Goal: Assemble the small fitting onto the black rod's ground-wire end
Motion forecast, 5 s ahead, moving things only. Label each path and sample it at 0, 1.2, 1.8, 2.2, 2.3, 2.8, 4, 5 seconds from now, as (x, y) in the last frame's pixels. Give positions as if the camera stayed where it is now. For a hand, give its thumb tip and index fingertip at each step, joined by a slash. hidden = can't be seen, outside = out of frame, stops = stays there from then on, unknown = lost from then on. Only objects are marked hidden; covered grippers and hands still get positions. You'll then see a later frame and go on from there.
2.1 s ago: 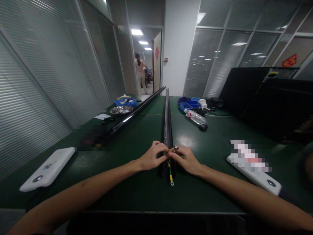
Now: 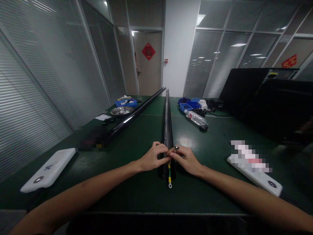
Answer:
right hand: (166, 156)/(163, 159) (171, 149)/(166, 149) (171, 148)/(167, 147) (171, 149)/(167, 147) (171, 149)/(167, 148) (171, 149)/(166, 148) (167, 154)/(163, 157) (168, 151)/(165, 151)

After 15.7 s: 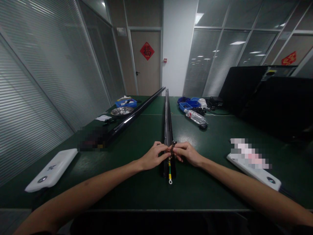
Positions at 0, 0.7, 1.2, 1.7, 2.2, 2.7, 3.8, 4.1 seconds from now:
right hand: (168, 153)/(164, 155) (168, 153)/(165, 156) (168, 152)/(166, 157) (168, 152)/(167, 157) (168, 152)/(165, 156) (167, 153)/(164, 154) (166, 136)/(163, 142) (166, 139)/(163, 144)

